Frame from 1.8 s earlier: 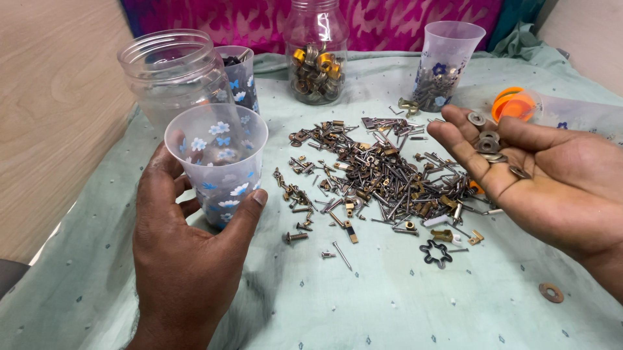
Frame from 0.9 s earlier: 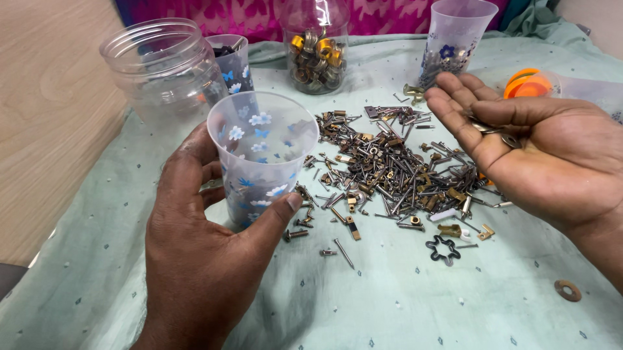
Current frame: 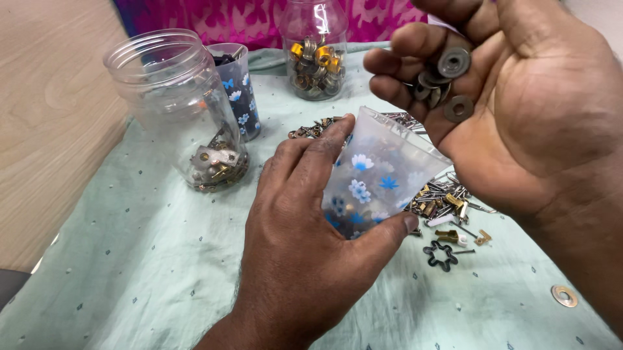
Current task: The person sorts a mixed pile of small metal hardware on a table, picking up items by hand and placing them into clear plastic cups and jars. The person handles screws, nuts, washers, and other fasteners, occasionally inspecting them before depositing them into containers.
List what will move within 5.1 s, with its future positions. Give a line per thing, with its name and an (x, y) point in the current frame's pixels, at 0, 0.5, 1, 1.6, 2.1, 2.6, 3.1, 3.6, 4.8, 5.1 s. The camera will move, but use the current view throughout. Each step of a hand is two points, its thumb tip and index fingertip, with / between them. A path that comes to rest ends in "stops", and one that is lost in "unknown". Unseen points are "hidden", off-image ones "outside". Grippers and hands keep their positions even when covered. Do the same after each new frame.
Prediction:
frosted cup with blue and white flowers: (375, 180) (356, 181) (162, 179) (165, 181) (172, 177) (178, 177) (178, 180) (178, 179) (175, 167) (175, 167)
left hand: (399, 225)/(344, 120) (386, 230)/(324, 128) (214, 198)/(115, 162) (217, 203)/(122, 164) (221, 200)/(129, 161) (227, 202)/(136, 159) (227, 203)/(136, 163) (227, 202)/(136, 159) (301, 164)/(291, 132) (325, 134)/(319, 122)
right hand: outside/(429, 17) outside (301, 195)/(302, 162) (336, 134)/(338, 130) (363, 79)/(358, 78) (324, 152)/(315, 144) (384, 56)/(374, 68) (324, 156)/(342, 147) (303, 145)/(301, 134) (330, 122)/(334, 136)

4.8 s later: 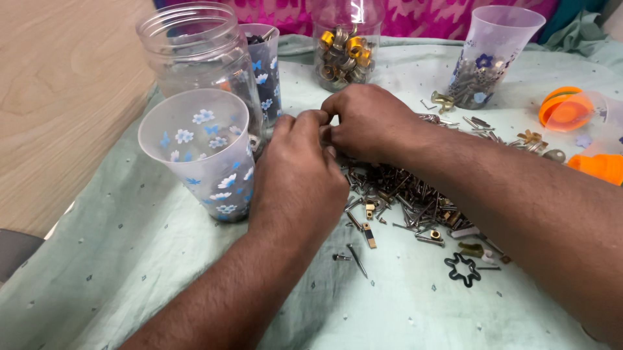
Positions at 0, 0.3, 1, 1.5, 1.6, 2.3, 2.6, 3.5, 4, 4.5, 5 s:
left hand: (327, 155)/(319, 121) (356, 126)/(350, 112) (352, 151)/(354, 141) (366, 152)/(358, 146) (367, 154)/(355, 147) (338, 100)/(343, 99) (372, 85)/(356, 116) (323, 69)/(333, 95) (402, 132)/(380, 128) (410, 126)/(384, 129) (400, 133)/(394, 129)
right hand: (328, 136)/(326, 124) (362, 113)/(364, 128) (370, 145)/(369, 132) (399, 130)/(400, 123) (397, 126)/(399, 123) (383, 157)/(379, 148) (404, 147)/(406, 142) (427, 108)/(434, 119) (457, 67)/(456, 95) (465, 77)/(447, 97) (430, 133)/(428, 139)

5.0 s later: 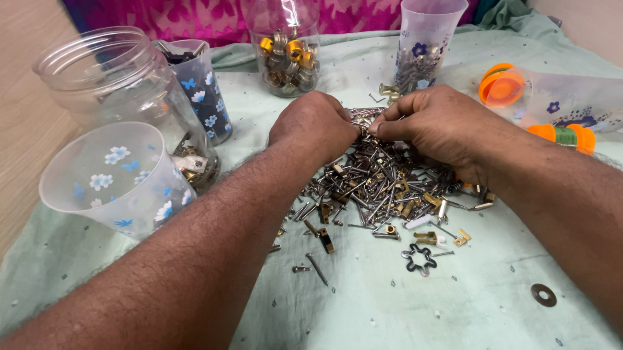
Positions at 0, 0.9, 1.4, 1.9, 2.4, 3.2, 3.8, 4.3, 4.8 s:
handful of small metal washers: hidden hidden hidden (423, 100) hidden hidden (448, 124) hidden hidden
small bunch of silver washers: hidden hidden hidden (310, 123) hidden hidden (282, 123) hidden hidden
left hand: (349, 134)/(344, 129) (367, 137)/(361, 142) (364, 113)/(359, 135) (297, 73)/(316, 106) (346, 172)/(344, 163) (367, 180)/(355, 173) (292, 60)/(293, 92) (310, 213)/(319, 197) (315, 186)/(302, 181)
right hand: (375, 131)/(375, 136) (370, 148)/(370, 148) (391, 95)/(409, 105) (422, 62)/(417, 82) (361, 174)/(359, 160) (379, 117)/(394, 133) (413, 61)/(424, 93) (354, 197)/(355, 183) (371, 188)/(367, 179)

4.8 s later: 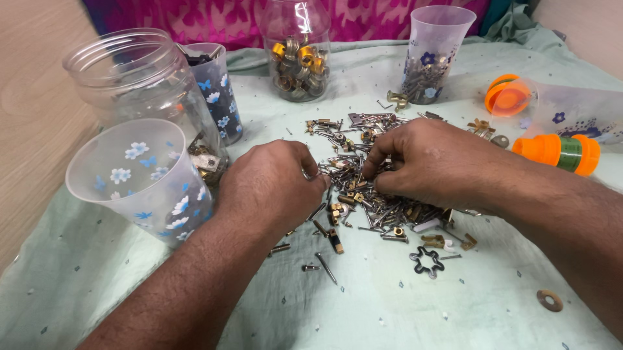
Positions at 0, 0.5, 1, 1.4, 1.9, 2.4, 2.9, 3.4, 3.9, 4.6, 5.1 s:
handful of small metal washers: hidden hidden hidden hidden hidden hidden (445, 143) (436, 145) hidden hidden (462, 121)
left hand: (322, 185)/(309, 180) (330, 156)/(321, 164) (277, 99)/(283, 127) (340, 151)/(330, 174) (335, 236)/(337, 213) (332, 211)/(321, 211) (315, 213)/(306, 201) (325, 128)/(332, 137) (340, 140)/(337, 155) (330, 210)/(323, 197) (360, 187)/(347, 196)
right hand: (377, 189)/(372, 181) (367, 183)/(365, 170) (371, 189)/(365, 179) (388, 179)/(373, 168) (384, 189)/(380, 172) (373, 188)/(372, 175) (396, 98)/(403, 118) (411, 118)/(393, 119) (377, 162)/(388, 154) (412, 83)/(421, 103) (458, 57)/(457, 88)

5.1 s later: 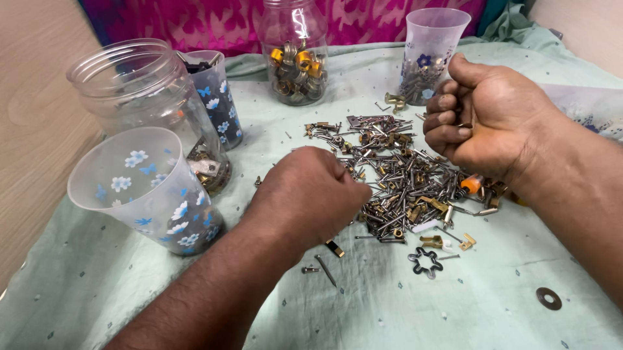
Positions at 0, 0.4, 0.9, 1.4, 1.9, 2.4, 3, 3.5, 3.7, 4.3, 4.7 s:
frosted cup with blue and white flowers: (151, 191) (151, 191) (151, 191) (151, 191) (156, 187) (290, 188) (238, 172) (137, 198) stops
handful of small metal washers: (461, 122) (434, 126) (414, 138) (394, 149) (385, 147) (311, 135) hidden hidden hidden hidden hidden
left hand: (361, 189)/(348, 197) (249, 93)/(284, 96) (361, 25)/(419, 57) (355, 125)/(361, 114) (213, 198)/(87, 165) (322, 222)/(249, 130) (276, 196)/(191, 137) (249, 223)/(211, 177) (288, 221)/(279, 198) (293, 207)/(286, 198) (278, 191)/(274, 184)
right hand: (456, 58)/(456, 89) (432, 96)/(432, 104) (384, 114)/(357, 113) (395, 113)/(382, 119) (397, 111)/(382, 121) (352, 8)/(303, 69) (303, 82)/(281, 51) (310, 213)/(312, 199) (312, 198)/(318, 192) (307, 192)/(306, 183) (299, 185)/(296, 174)

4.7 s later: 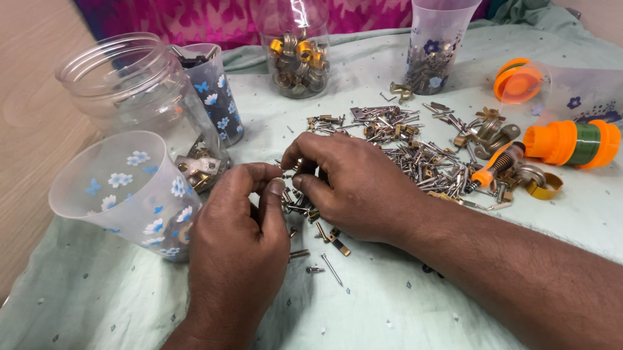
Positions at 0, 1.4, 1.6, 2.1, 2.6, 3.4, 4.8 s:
tiny metal washer: hidden hidden hidden (275, 174) (284, 183) (289, 161) hidden
left hand: (277, 190)/(273, 182) (274, 212)/(276, 199) (274, 212)/(276, 201) (274, 203)/(251, 160) (282, 197)/(281, 169) (287, 173)/(287, 159) (297, 164)/(304, 180)
right hand: (299, 182)/(295, 171) (289, 175)/(278, 166) (289, 179)/(286, 170) (281, 171)/(277, 167) (281, 189)/(284, 179) (298, 162)/(296, 155) (373, 250)/(339, 190)

